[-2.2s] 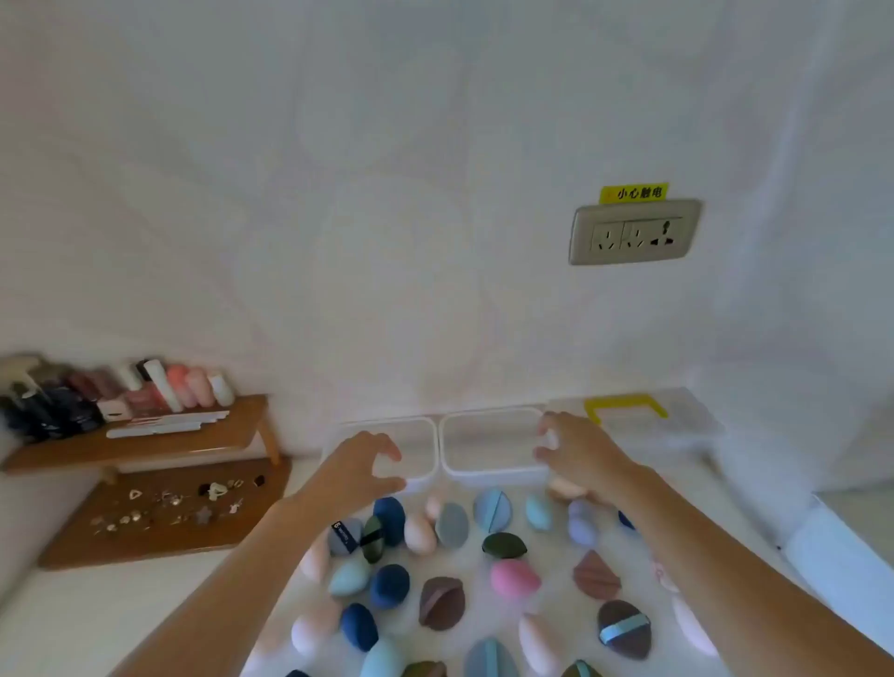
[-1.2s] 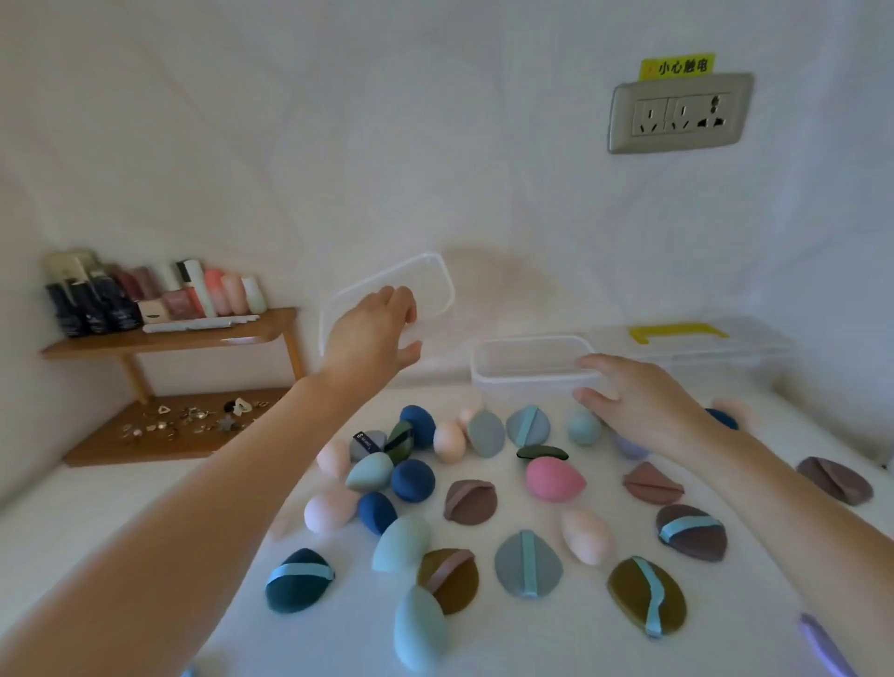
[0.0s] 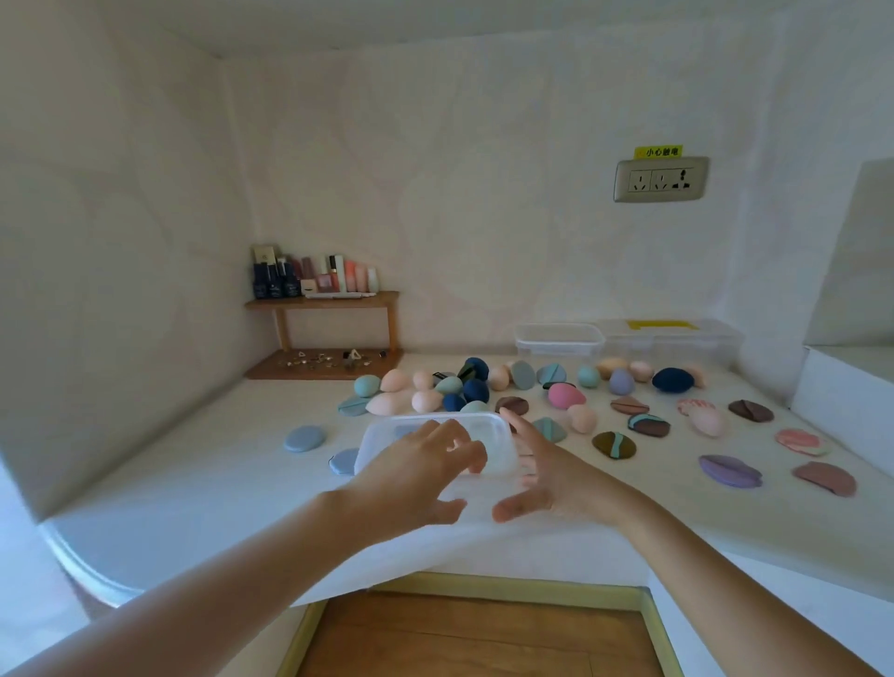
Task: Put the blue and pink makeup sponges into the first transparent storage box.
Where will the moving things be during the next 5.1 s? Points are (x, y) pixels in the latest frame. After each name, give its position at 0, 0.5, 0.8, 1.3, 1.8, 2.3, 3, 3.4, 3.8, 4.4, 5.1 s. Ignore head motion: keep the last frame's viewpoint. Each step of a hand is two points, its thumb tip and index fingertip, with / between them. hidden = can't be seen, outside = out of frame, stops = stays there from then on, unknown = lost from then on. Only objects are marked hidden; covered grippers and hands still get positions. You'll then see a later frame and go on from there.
transparent storage box with hinged lid: (436, 463) (445, 451) (447, 448) (451, 451) (490, 436) (485, 446) (507, 434) stops
lavender makeup sponge: (622, 381) (622, 381) (622, 381) (622, 381) (622, 381) (622, 381) (620, 380) (619, 380) (612, 357) (482, 427) (463, 446)
left hand: (472, 495)/(484, 460) (471, 483)/(476, 430) (452, 461)/(473, 420) (481, 453)/(492, 429) (509, 357)/(502, 353) (411, 365)/(424, 335) (458, 418)/(485, 406) (464, 421)/(484, 432) (460, 407)/(479, 423) (462, 416)/(474, 405) (453, 426)/(475, 444)
right hand: (484, 520)/(494, 408) (473, 506)/(483, 412) (472, 503)/(487, 405) (475, 504)/(499, 391) (521, 492)/(542, 385) (521, 496)/(519, 402) (566, 374)/(562, 371) (619, 369)/(629, 369) (604, 359)/(634, 342) (479, 437)/(479, 426) (484, 430)/(472, 436)

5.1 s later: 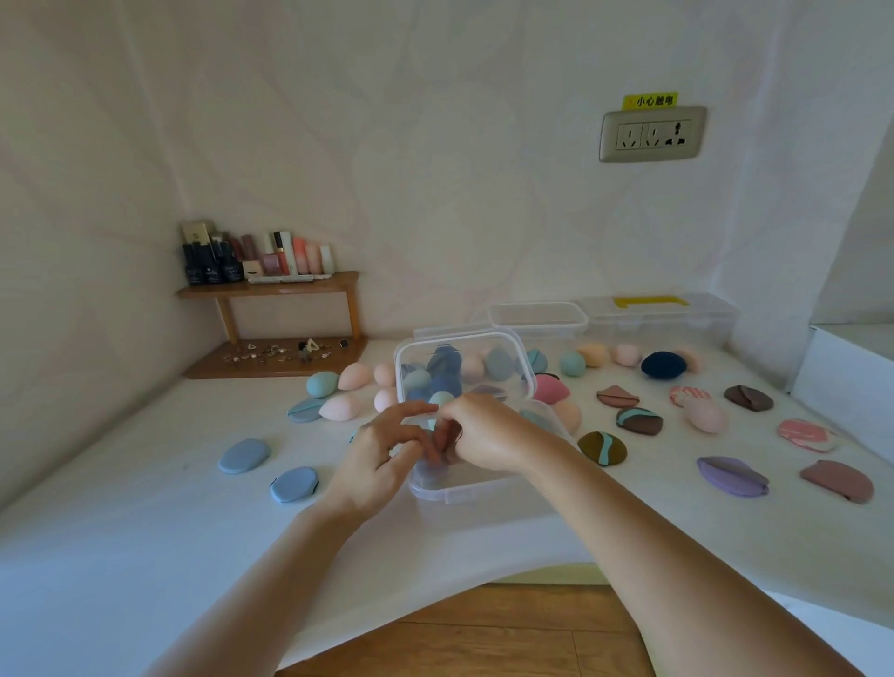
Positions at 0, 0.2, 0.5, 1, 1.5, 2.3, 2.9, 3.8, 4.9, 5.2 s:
lavender makeup sponge: (430, 461) (432, 465) (444, 465) (446, 456) (448, 456) hidden hidden hidden hidden hidden
hot pink makeup sponge: (550, 389) (550, 389) (550, 389) (546, 385) (525, 348) (447, 466) (432, 459) (425, 454) hidden hidden
pale pink makeup sponge: (341, 408) (341, 408) (341, 408) (341, 408) (341, 408) (341, 408) (341, 408) (348, 373) (440, 488) (438, 494)
left hand: (415, 443)/(443, 463) (414, 442)/(452, 459) (422, 442)/(460, 457) (421, 436)/(458, 447) (424, 436)/(464, 448) (429, 441)/(455, 450) (423, 436)/(447, 434) (355, 371)/(352, 359) (450, 473)/(457, 468) (453, 458)/(435, 461)
right hand: (454, 443)/(440, 449) (448, 444)/(442, 451) (545, 338)/(542, 352) (543, 394)/(547, 381) (509, 348)/(526, 340) (448, 469)/(449, 459) (424, 467)/(441, 432) (428, 467)/(429, 436) (431, 450)/(436, 438) (462, 448)/(444, 441)

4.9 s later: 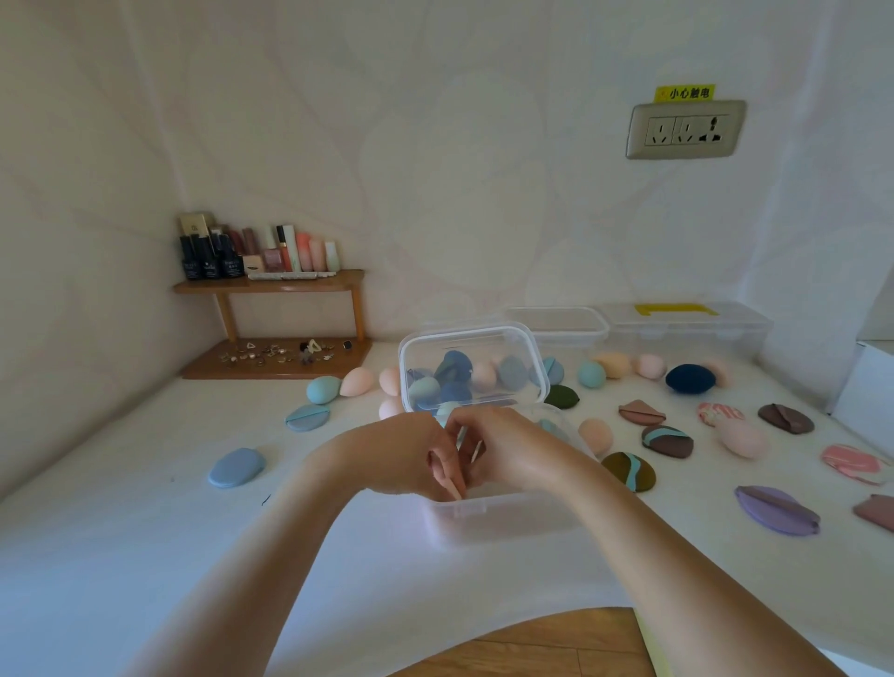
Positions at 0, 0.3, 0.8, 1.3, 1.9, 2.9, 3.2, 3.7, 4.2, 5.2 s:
transparent storage box with hinged lid: (492, 449) (492, 449) (492, 449) (492, 449) (492, 449) (422, 474) (400, 471) (368, 453) (382, 440) (386, 440)
lavender makeup sponge: hidden hidden (424, 449) (424, 449) (424, 449) (359, 475) (336, 478) (332, 459) (328, 442) (328, 442)
hot pink makeup sponge: hidden hidden (434, 481) (433, 479) (402, 500) (326, 484) stops
pale pink makeup sponge: (448, 511) (446, 516) (348, 511) stops
mint teal makeup sponge: (323, 389) (323, 389) (326, 386) (329, 383) (400, 377) (416, 486) (377, 476) (353, 475) (364, 452) (363, 434)
peach makeup sponge: (483, 375) (483, 375) (483, 375) (483, 375) (483, 375) (483, 375) (483, 375) (483, 375) (480, 375) (390, 455)
left hand: (462, 500)/(470, 493) (466, 482)/(445, 485) (412, 427)/(429, 429) (339, 388)/(319, 375) (402, 400)/(396, 372) (393, 493)/(392, 448) (371, 489)/(371, 447) (348, 456)/(359, 450) (361, 441)/(370, 428) (371, 434)/(377, 419)
right hand: (442, 472)/(447, 459) (475, 470)/(457, 464) (443, 490)/(445, 459) (439, 488)/(446, 457) (408, 511)/(411, 479) (406, 485)/(431, 484) (368, 474)/(387, 466) (368, 455)/(353, 468) (484, 350)/(472, 341) (395, 472)/(376, 443)

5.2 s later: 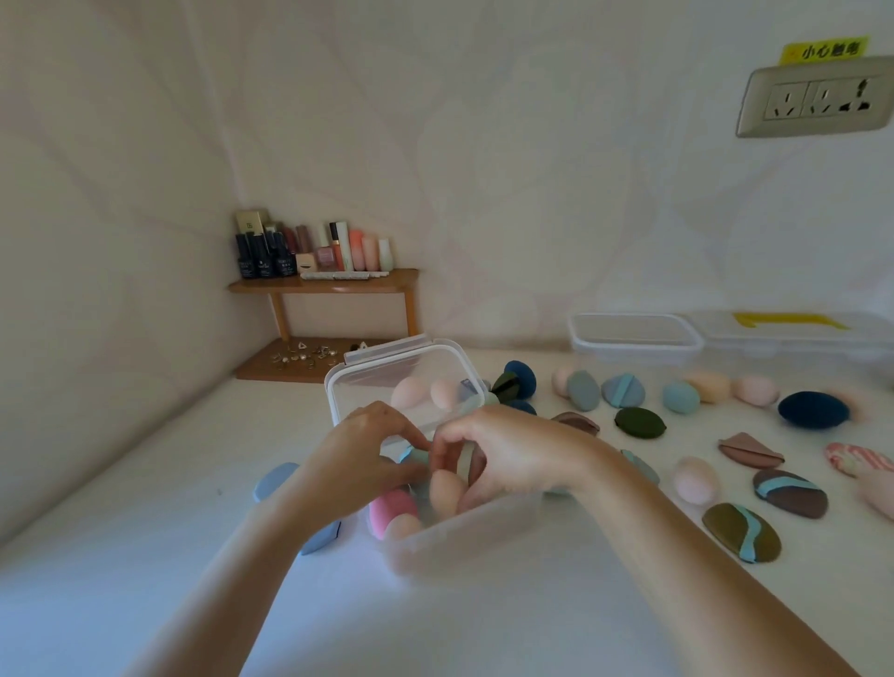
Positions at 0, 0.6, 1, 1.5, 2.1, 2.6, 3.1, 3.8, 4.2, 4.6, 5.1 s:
transparent storage box with hinged lid: (440, 468) (440, 465) (432, 465) (434, 469) (433, 468) (432, 467) (450, 461) (439, 480) (419, 494) (410, 506) (433, 497)
peach makeup sponge: (447, 491) (426, 497) (415, 499) (421, 499) (418, 507) (414, 497) (413, 492) (412, 483) stops
dark blue makeup sponge: (521, 409) (521, 409) (521, 409) (519, 416) (442, 475) (443, 497) (430, 511) (416, 537) stops
light blue makeup sponge: (570, 491) (570, 491) (570, 491) (570, 491) (570, 491) (570, 491) (570, 491) (570, 491) (543, 655) (544, 537) (477, 473)
left hand: (425, 462)/(432, 445) (407, 459)/(437, 441) (412, 483)/(436, 463) (422, 481)/(437, 463) (423, 480)/(440, 458) (420, 468)/(438, 459) (427, 470)/(445, 462) (442, 510)/(446, 449) (435, 499)/(442, 448) (439, 509)/(473, 479) (455, 521)/(458, 520)
right hand: (453, 515)/(431, 478) (438, 500)/(438, 494) (449, 481)/(418, 499) (543, 417)/(508, 401) (457, 486)/(420, 448) (449, 502)/(427, 483) (433, 520)/(430, 503) (428, 614)/(457, 564) outside/(522, 627) (526, 549)/(514, 518) (459, 479)/(458, 453)

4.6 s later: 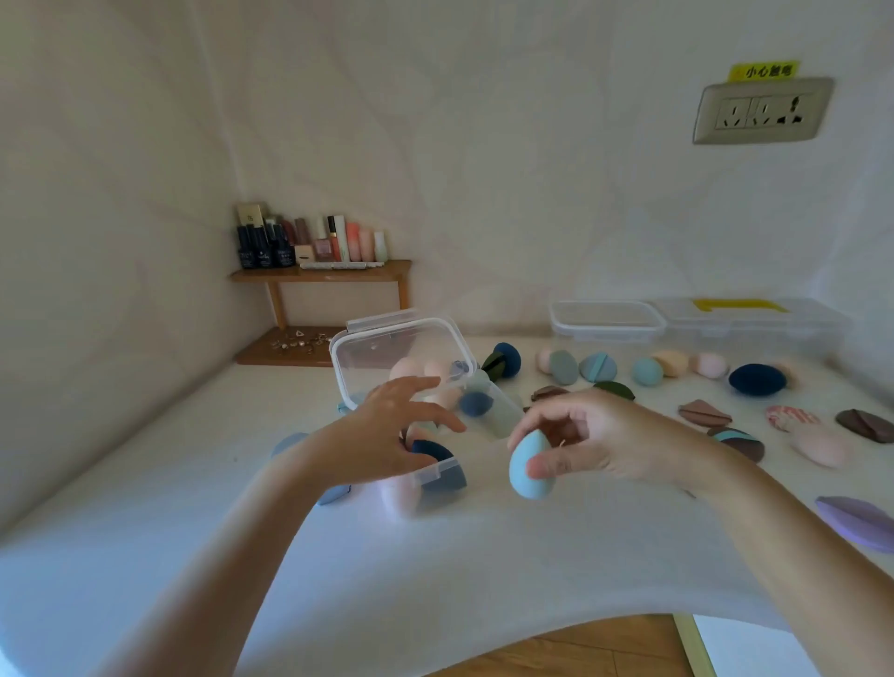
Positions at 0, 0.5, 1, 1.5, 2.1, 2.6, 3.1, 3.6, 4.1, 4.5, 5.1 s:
transparent storage box with hinged lid: (433, 422) (444, 437) (423, 432) (410, 433) (389, 432) (398, 429) (396, 430) (395, 429) (393, 431) (394, 434) (405, 431)
light blue makeup sponge: (532, 465) (475, 424) (447, 454) (439, 462) stops
pale pink makeup sponge: (443, 398) hidden hidden hidden (437, 395) (443, 345) (421, 423) (420, 432) (415, 423) stops
left hand: (442, 457)/(471, 431) (455, 469)/(457, 470) (442, 455)/(443, 423) (426, 449)/(430, 431) (403, 449)/(412, 443) (413, 449)/(423, 443) (425, 459)/(418, 452) (396, 470)/(403, 427) (411, 453)/(415, 430) (403, 428)/(426, 431) (432, 448)/(431, 423)
right hand: (518, 471)/(508, 453) (460, 429)/(457, 409) (440, 457)/(435, 439) (438, 449)/(430, 446) (450, 388)/(438, 380) (432, 351)/(439, 334) (429, 418)/(433, 428) (426, 429)/(412, 443) (414, 409)/(415, 395) (413, 424)/(411, 407) (463, 362)/(470, 365)

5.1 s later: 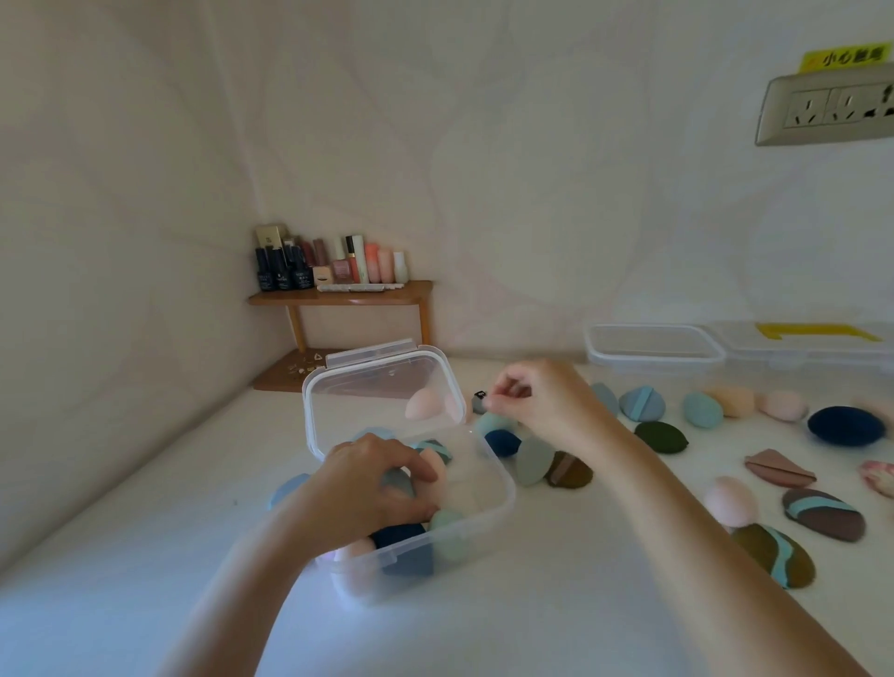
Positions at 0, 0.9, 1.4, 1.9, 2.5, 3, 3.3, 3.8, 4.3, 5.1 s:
transparent storage box with hinged lid: (412, 489) (409, 489) (410, 488) (410, 493) (410, 489) (408, 487) (405, 487) (407, 489) (411, 490) (384, 491)
pale pink makeup sponge: (429, 472) (428, 475) (428, 475) (428, 475) (429, 476) (428, 481) hidden hidden hidden (404, 474)
navy slanted makeup sponge: (501, 442) (491, 435) (497, 407) (459, 446) stops
deep blue teardrop makeup sponge: (530, 390) (530, 390) (531, 387) (532, 384) (517, 358) (448, 435) (451, 476) (428, 483) (419, 507) (389, 509)
left hand: (442, 510)/(442, 478) (442, 503)/(443, 472) (443, 502)/(443, 468) (443, 502)/(444, 470) (444, 502)/(445, 464) (441, 498)/(443, 459) (448, 504)/(445, 456) (446, 505)/(434, 457) (449, 518)/(450, 452) (416, 517)/(396, 491)
right hand: (481, 404)/(490, 407) (497, 439)/(478, 427) (485, 415)/(478, 398) (533, 379)/(528, 363) (509, 357)/(524, 334) (441, 437)/(416, 425) (458, 486)/(421, 472) (441, 479)/(420, 468) (429, 507)/(408, 518) (499, 414)/(475, 397)

